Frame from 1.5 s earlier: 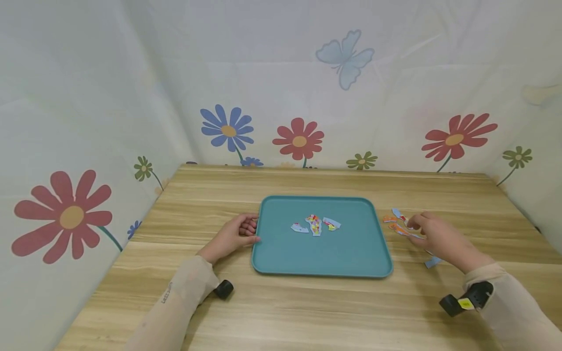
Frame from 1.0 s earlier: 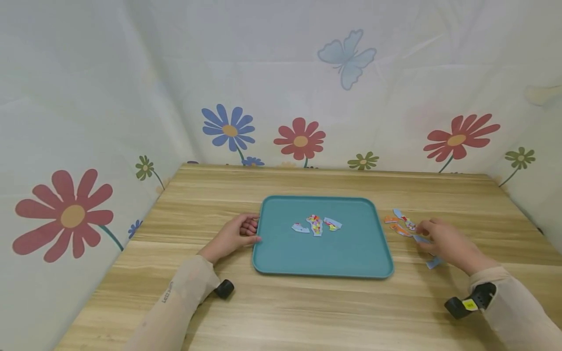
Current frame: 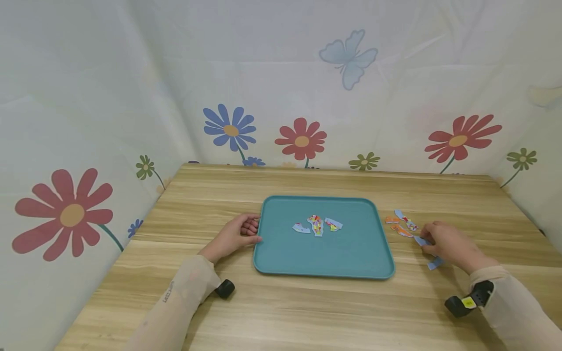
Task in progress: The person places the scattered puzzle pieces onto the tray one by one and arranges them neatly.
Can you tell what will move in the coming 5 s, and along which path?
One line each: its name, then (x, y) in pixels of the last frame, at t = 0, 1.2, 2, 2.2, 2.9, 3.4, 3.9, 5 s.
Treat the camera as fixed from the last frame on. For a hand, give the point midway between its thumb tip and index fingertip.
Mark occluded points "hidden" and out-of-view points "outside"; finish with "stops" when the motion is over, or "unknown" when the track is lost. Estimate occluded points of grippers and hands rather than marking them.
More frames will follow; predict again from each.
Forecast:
wide light blue puzzle piece: (421, 241) (423, 239) (418, 227) (414, 224) (396, 217) (376, 218) (363, 221) (350, 229)
right hand: (412, 242) (414, 242) (410, 229) (406, 227) (385, 219) (368, 220) (356, 222) (343, 228)

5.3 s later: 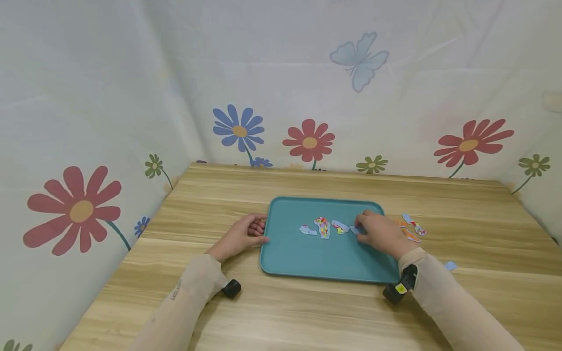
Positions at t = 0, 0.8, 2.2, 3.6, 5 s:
right hand: (349, 231) (360, 225) (406, 235) (436, 260) (436, 265)

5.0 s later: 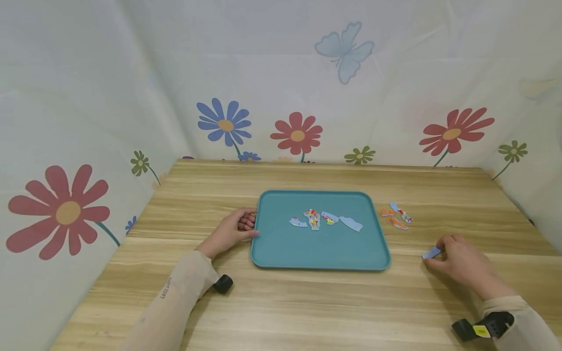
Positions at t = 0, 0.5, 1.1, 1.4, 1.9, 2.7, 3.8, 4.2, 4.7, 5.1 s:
narrow light blue puzzle piece: (431, 253) (431, 252) (424, 245) (418, 240) (403, 233) (366, 229) (321, 241) (314, 244) stops
right hand: (422, 253) (421, 251) (414, 245) (407, 242) (393, 233) (358, 229) (315, 240) (307, 243) stops

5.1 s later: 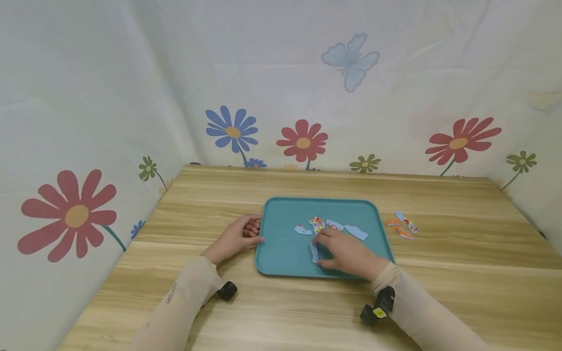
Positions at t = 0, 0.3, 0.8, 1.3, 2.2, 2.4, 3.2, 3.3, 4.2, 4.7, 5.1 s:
large orange puzzle piece: (405, 234) (405, 234) (405, 234) (405, 234) (405, 234) (405, 234) (400, 231) (400, 230) (402, 228) (402, 224) (396, 223)
right hand: (310, 251) (315, 244) (333, 230) (361, 219) (388, 227) (389, 229) (389, 231) (390, 231) (393, 230) (392, 225) (385, 224)

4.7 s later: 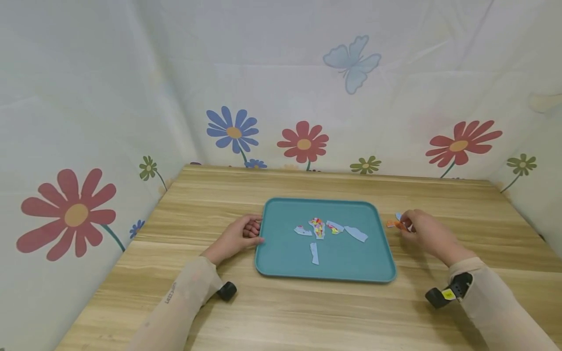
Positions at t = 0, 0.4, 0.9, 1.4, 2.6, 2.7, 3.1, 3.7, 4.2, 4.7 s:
large orange puzzle piece: (401, 226) (395, 225) (380, 229) (361, 237) (331, 250) (330, 251) stops
right hand: (391, 226) (385, 226) (372, 229) (355, 236) (325, 249) (324, 250) (323, 250) (324, 247) (339, 231) (358, 219)

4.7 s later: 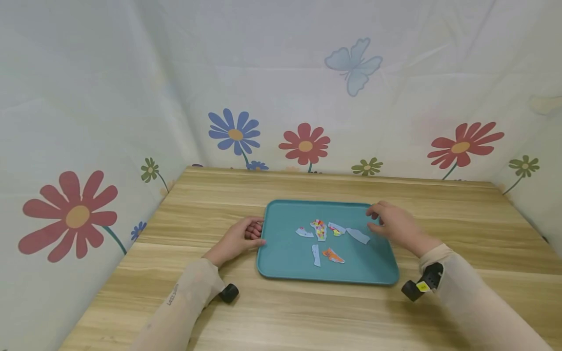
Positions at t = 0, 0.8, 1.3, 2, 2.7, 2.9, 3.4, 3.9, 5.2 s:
small orange puzzle piece: (395, 225) (395, 225) (395, 225) (393, 224) (392, 226) (393, 226) (395, 227) (399, 222) (361, 248)
right hand: (361, 221) (380, 220) (381, 223) (382, 225) (383, 226) (383, 226) (385, 228) (388, 224) (352, 248)

